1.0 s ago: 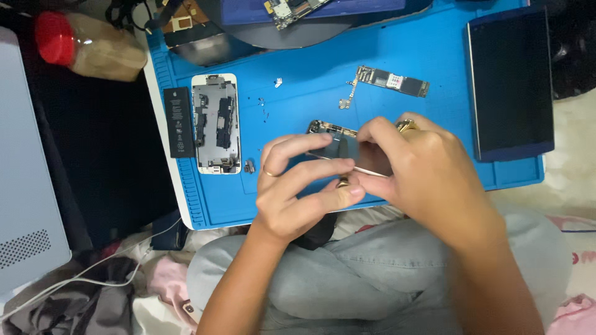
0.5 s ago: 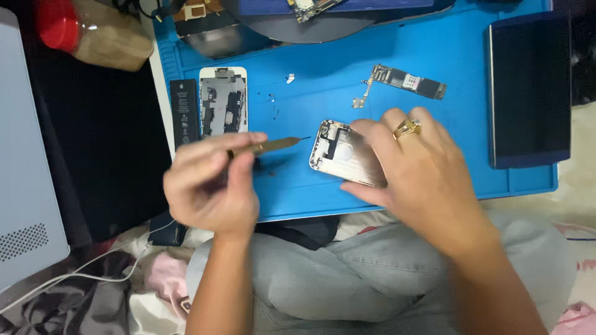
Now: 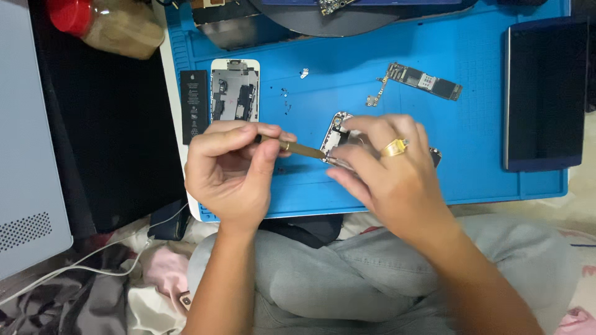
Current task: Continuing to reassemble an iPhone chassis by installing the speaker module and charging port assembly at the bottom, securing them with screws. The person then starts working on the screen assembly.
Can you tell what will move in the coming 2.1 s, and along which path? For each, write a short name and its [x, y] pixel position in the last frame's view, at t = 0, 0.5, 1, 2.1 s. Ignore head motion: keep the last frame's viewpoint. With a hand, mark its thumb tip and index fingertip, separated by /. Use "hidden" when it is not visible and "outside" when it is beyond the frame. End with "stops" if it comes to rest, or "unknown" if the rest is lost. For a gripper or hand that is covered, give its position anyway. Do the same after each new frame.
gold precision screwdriver: [294, 148] [236, 130] [230, 129] [229, 132]
left hand: [271, 143]/[249, 137] [207, 123]/[180, 124] [207, 109]/[193, 102] [200, 110]/[192, 101]
right hand: [326, 166]/[338, 154] [319, 146]/[307, 151] [309, 151]/[310, 154] [297, 167]/[308, 178]

